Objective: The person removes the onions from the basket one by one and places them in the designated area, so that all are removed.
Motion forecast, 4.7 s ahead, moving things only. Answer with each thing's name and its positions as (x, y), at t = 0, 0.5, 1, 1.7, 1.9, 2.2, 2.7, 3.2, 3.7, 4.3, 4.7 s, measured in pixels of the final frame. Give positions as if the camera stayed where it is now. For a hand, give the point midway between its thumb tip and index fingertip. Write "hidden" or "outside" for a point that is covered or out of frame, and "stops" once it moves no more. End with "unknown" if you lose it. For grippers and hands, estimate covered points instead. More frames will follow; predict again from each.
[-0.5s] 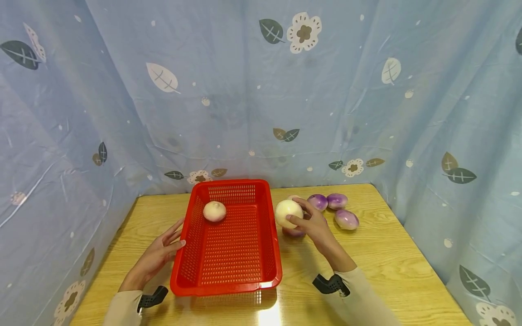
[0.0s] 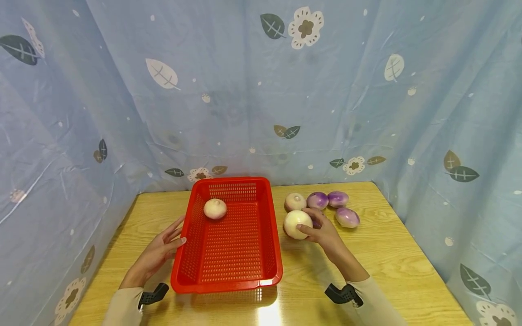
pale white onion: (298, 225) (298, 238) (299, 245) stops
right hand: (301, 219) (300, 234) (300, 240) (313, 226) (315, 219) (313, 211) (296, 200) (272, 194) (244, 194) (224, 200) (220, 199)

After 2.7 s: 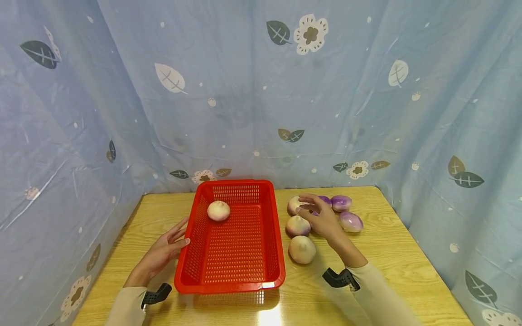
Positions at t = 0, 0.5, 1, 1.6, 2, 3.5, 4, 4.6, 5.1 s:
right hand: (299, 203) (276, 197) (248, 197) (228, 202) (224, 201) (215, 212) (214, 213) (209, 206) (212, 202)

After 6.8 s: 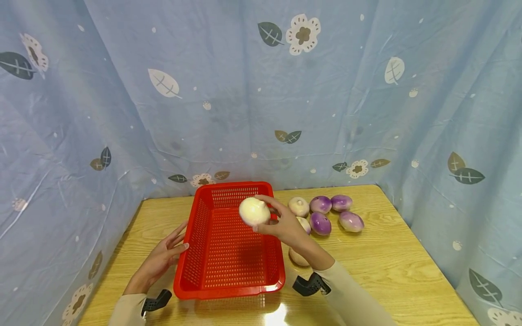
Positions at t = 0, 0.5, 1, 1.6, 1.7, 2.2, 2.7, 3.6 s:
white onion with purple tinge: (254, 212) (276, 221) (295, 229) (312, 235) (314, 238) (324, 245) (335, 246) (332, 251)
right hand: (255, 213) (278, 222) (297, 231) (314, 236) (316, 238) (326, 246) (337, 246) (333, 253)

